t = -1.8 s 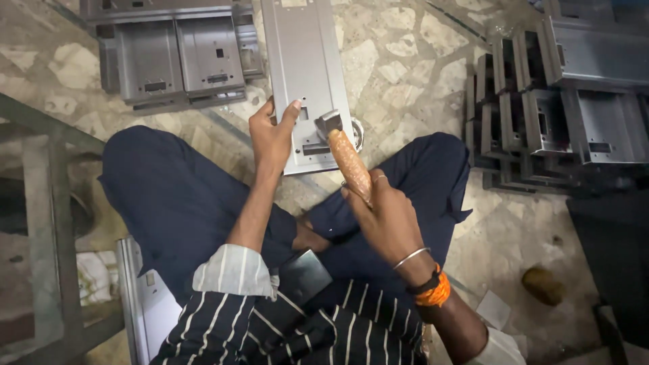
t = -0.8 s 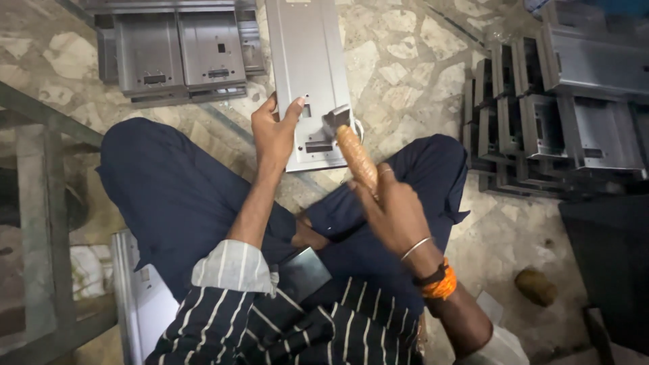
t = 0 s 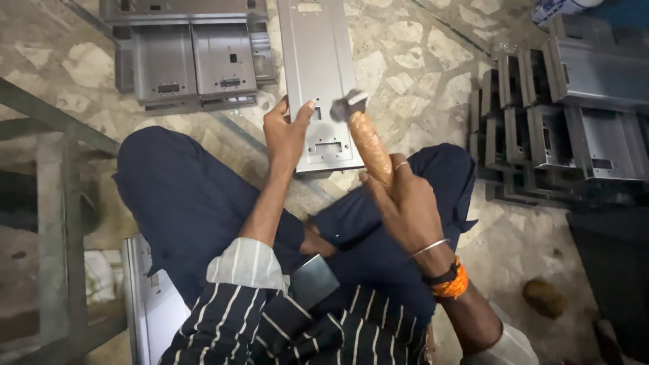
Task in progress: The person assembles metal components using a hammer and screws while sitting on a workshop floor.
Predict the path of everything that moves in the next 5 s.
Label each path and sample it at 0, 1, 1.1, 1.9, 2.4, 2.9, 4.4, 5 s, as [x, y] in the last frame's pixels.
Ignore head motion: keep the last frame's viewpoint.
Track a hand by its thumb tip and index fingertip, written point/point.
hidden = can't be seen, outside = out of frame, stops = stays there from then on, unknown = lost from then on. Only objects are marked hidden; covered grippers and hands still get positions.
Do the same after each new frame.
silver metal panel with cutouts: [319, 76] [321, 78] [322, 79] [322, 80] [322, 78] [321, 77] [260, 65] [263, 67]
wooden-handled hammer: [371, 148] [400, 108] [475, 72] [350, 161] [346, 165] [387, 82] [409, 119] [409, 119]
left hand: [311, 105]/[306, 98] [311, 104]/[308, 96] [311, 105]/[308, 98] [307, 104]/[305, 99] [309, 103]/[308, 98] [309, 100]/[306, 94] [268, 98]/[308, 88] [272, 101]/[309, 100]
right hand: [363, 180]/[382, 169] [386, 146]/[418, 127] [412, 124]/[433, 118] [349, 188]/[369, 182] [344, 188]/[366, 185] [384, 106]/[398, 93] [351, 136]/[350, 124] [347, 140]/[348, 124]

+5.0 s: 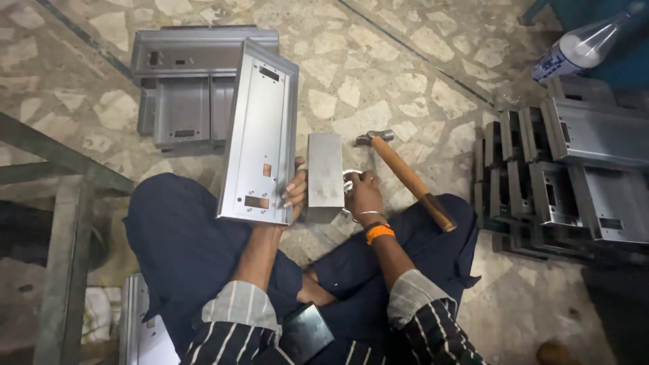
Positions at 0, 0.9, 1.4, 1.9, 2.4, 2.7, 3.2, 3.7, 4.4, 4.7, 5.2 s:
silver metal panel with cutouts: [260, 132] [260, 137] [259, 137] [258, 138] [256, 138] [256, 139] [257, 138] [256, 133] [320, 139] [321, 143] [322, 146]
left hand: [267, 163]/[303, 162] [267, 164]/[301, 166] [268, 165]/[301, 167] [267, 165]/[300, 166] [265, 164]/[299, 165] [265, 164]/[298, 166] [265, 164]/[299, 166] [263, 165]/[297, 167] [286, 173]/[288, 155] [291, 172]/[290, 159] [294, 174]/[292, 161]
right hand: [345, 194]/[347, 179] [356, 182]/[354, 177] [371, 200]/[366, 204] [321, 203]/[323, 198] [321, 206]/[315, 200] [339, 193]/[337, 184] [325, 179]/[325, 170] [325, 179]/[332, 161] [343, 200]/[352, 181] [345, 201]/[354, 181] [346, 203]/[355, 185]

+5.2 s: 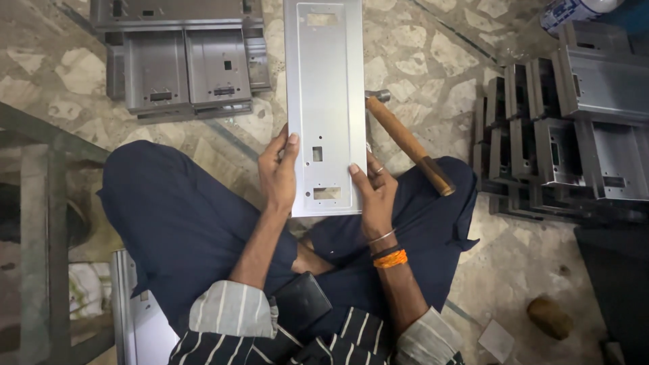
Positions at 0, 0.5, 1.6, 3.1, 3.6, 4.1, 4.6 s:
wooden-handled hammer: [407, 140] [407, 140] [407, 140] [407, 101] [369, 148] [552, 81] [564, 75]
left hand: [296, 137]/[292, 123] [298, 138]/[295, 126] [296, 134]/[296, 125] [300, 136]/[304, 127] [304, 136]/[307, 128] [302, 136]/[306, 129] [302, 133]/[308, 137]
right hand: [352, 168]/[360, 149] [354, 167]/[360, 149] [354, 160]/[355, 145] [395, 146]/[408, 139] [363, 186]/[383, 170] [453, 130]/[482, 111] [460, 118]/[473, 126]

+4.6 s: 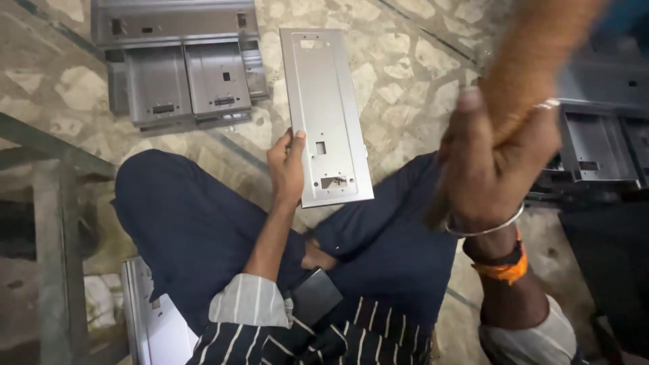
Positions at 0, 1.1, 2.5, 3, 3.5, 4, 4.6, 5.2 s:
silver metal panel with cutouts: [324, 115] [324, 113] [331, 104] [377, 160] [404, 162] [332, 150] [267, 171] [272, 172]
wooden-handled hammer: [527, 61] [534, 97] hidden hidden [400, 143] stops
left hand: [300, 135]/[305, 139] [300, 132]/[305, 139] [301, 127]/[312, 131] [341, 145]/[372, 146] [380, 188]/[373, 160] [308, 153]/[311, 146] [272, 183]/[302, 183] [284, 185]/[307, 187]
right hand: [444, 103]/[457, 110] [471, 136]/[478, 137] [353, 102]/[349, 99] [402, 145]/[408, 79] [403, 234]/[370, 250] [373, 210]/[372, 177] [355, 169]/[353, 167] [343, 177]/[337, 161]

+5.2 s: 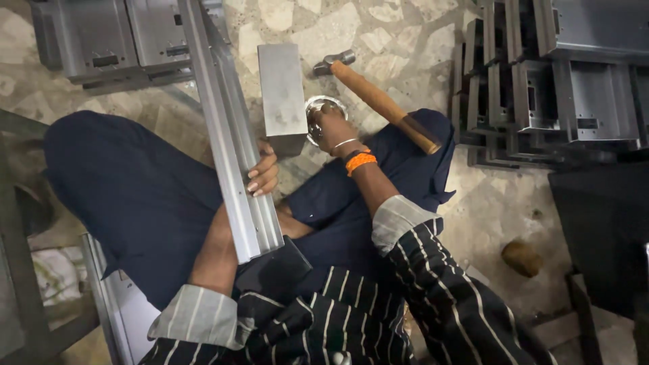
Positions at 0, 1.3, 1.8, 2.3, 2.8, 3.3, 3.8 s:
silver metal panel with cutouts: [228, 132] [217, 127] [217, 113] [224, 111] [223, 110] [207, 112] [205, 104]
left hand: [245, 147]/[270, 149] [226, 137]/[259, 135] [230, 130]/[255, 126] [232, 132]/[260, 128] [235, 129]/[259, 125] [221, 120]/[250, 122] [215, 120]/[250, 116]
right hand: [319, 136]/[313, 118] [320, 129]/[320, 122] [324, 121]/[322, 116] [319, 132]/[321, 123] [326, 119]/[329, 122] [332, 107]/[338, 111] [329, 98]/[333, 98]

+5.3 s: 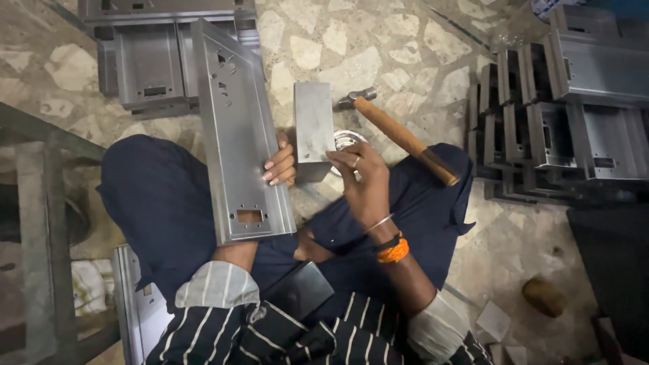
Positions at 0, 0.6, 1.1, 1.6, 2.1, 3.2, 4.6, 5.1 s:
silver metal panel with cutouts: [241, 134] [242, 139] [246, 134] [245, 133] [281, 93] [312, 80] [311, 89] [312, 89]
left hand: [257, 141]/[283, 143] [262, 144]/[282, 147] [266, 142]/[285, 144] [268, 150]/[284, 146] [244, 81]/[259, 78] [304, 97]/[290, 70] [303, 102]/[292, 77] [304, 103]/[291, 78]
right hand: [336, 161]/[331, 151] [327, 162]/[324, 145] [329, 160]/[329, 141] [301, 207]/[294, 201] [328, 198]/[342, 152] [340, 169]/[352, 134] [342, 168]/[351, 139] [341, 169]/[351, 140]

